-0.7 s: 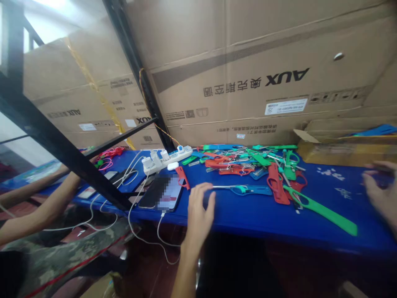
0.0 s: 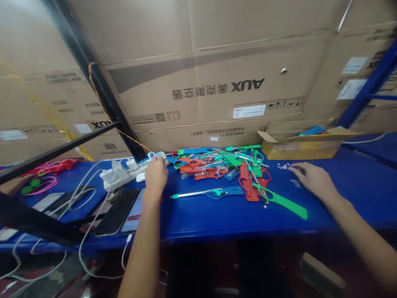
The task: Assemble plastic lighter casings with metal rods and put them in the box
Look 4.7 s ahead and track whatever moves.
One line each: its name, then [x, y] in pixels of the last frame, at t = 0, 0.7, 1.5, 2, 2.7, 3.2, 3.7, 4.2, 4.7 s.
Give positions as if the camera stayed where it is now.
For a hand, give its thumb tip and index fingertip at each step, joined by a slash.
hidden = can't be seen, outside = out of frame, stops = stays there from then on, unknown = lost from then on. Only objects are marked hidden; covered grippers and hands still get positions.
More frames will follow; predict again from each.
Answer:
clear lighter fuel tank: hidden [209, 198] [208, 197] [203, 203] [196, 207] [201, 210] [200, 212] [199, 214] [195, 211]
small white plastic part: hidden hidden hidden [288, 160] [201, 205] [206, 207] [205, 209] [204, 213] [203, 207]
left hand: [168, 163]/[168, 163] [213, 199]/[213, 195] [213, 200]/[214, 195] [206, 202]/[203, 202] [195, 209]/[202, 199] [202, 213]/[203, 210] [200, 214]/[203, 211] [199, 216]/[202, 213] [197, 214]/[196, 207]
right hand: [290, 168]/[289, 168] [280, 164]/[280, 167] [281, 165]/[281, 167] [291, 160]/[292, 163] [206, 204]/[206, 205] [209, 201]/[207, 205] [208, 204]/[205, 211] [206, 205]/[203, 213] [213, 198]/[208, 200]

